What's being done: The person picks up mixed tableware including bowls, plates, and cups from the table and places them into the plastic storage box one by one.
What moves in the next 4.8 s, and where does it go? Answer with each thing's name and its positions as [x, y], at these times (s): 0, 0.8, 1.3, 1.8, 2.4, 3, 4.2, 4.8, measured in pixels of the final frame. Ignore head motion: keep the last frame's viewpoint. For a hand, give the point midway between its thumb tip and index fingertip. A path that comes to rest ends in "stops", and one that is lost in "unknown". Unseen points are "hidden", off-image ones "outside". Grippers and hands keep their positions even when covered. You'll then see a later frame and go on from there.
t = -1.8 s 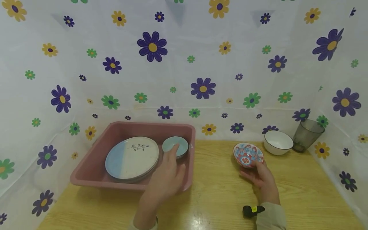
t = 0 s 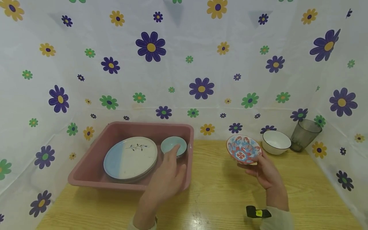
red and blue patterned bowl: [244, 149] [240, 148] [231, 156] [220, 174] [221, 180] [206, 163] [177, 141] [171, 139]
left hand: [177, 152] [183, 149] [186, 148] [197, 158] [200, 166] [185, 153] [162, 139] [158, 138]
right hand: [241, 146] [240, 144] [233, 150] [223, 158] [223, 162] [212, 151] [185, 161] [181, 166]

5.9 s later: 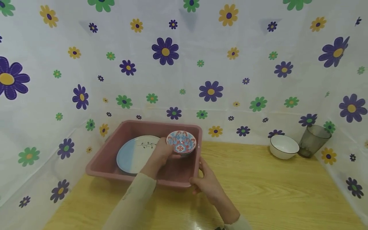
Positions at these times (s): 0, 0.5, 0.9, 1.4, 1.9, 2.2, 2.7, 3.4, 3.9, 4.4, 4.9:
left hand: [170, 144] [167, 145] [168, 147] [170, 148] [167, 145] [165, 137] [163, 134] [165, 139] [159, 139] stops
right hand: [188, 164] [187, 164] [187, 163] [188, 163] [188, 163] [188, 163] [190, 162] [223, 151] [250, 158] [267, 162] [270, 162]

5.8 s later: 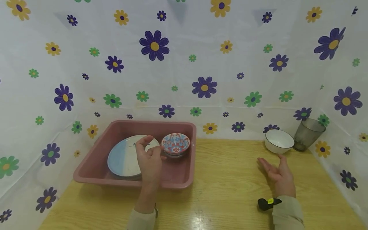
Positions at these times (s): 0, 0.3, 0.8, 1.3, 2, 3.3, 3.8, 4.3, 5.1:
white bowl with dark rim: [279, 141] [279, 141] [279, 141] [279, 141] [279, 141] [273, 148] [269, 151] [261, 152] [251, 153]
left hand: [151, 140] [151, 140] [150, 140] [150, 140] [150, 140] [153, 139] [154, 139] [155, 139] [162, 142]
right hand: [268, 155] [268, 152] [269, 146] [270, 143] [270, 145] [262, 152] [260, 154] [253, 155] [244, 156]

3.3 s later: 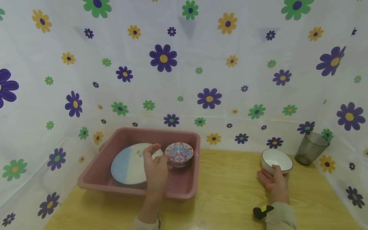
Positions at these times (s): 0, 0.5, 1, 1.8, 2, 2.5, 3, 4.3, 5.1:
white bowl with dark rim: [277, 161] [273, 163] [265, 165] [255, 165] [252, 163] [240, 153] [225, 158] [203, 163] [184, 141]
left hand: [158, 147] [159, 148] [159, 148] [167, 151] [168, 152] [174, 153] [188, 154] [181, 156] [166, 141]
right hand: [266, 164] [264, 167] [257, 167] [247, 168] [244, 167] [236, 158] [221, 162] [209, 156] [187, 170]

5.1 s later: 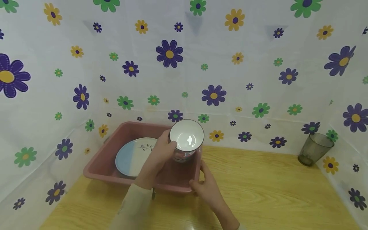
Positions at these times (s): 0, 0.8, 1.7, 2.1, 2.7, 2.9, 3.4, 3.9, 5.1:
white bowl with dark rim: [187, 136] [183, 139] [183, 142] stops
left hand: [169, 135] [168, 139] [168, 141] [169, 143] [169, 142] [169, 142] [168, 140] [167, 140] [169, 123]

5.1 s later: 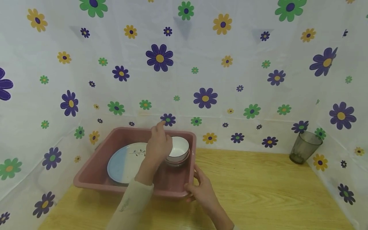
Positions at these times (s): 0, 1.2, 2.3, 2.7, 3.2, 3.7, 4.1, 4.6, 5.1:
left hand: [161, 127] [152, 145] [157, 149] stops
right hand: [183, 169] [184, 167] [195, 165] [203, 162] [230, 160] [276, 148] [298, 143] [299, 139] [300, 138]

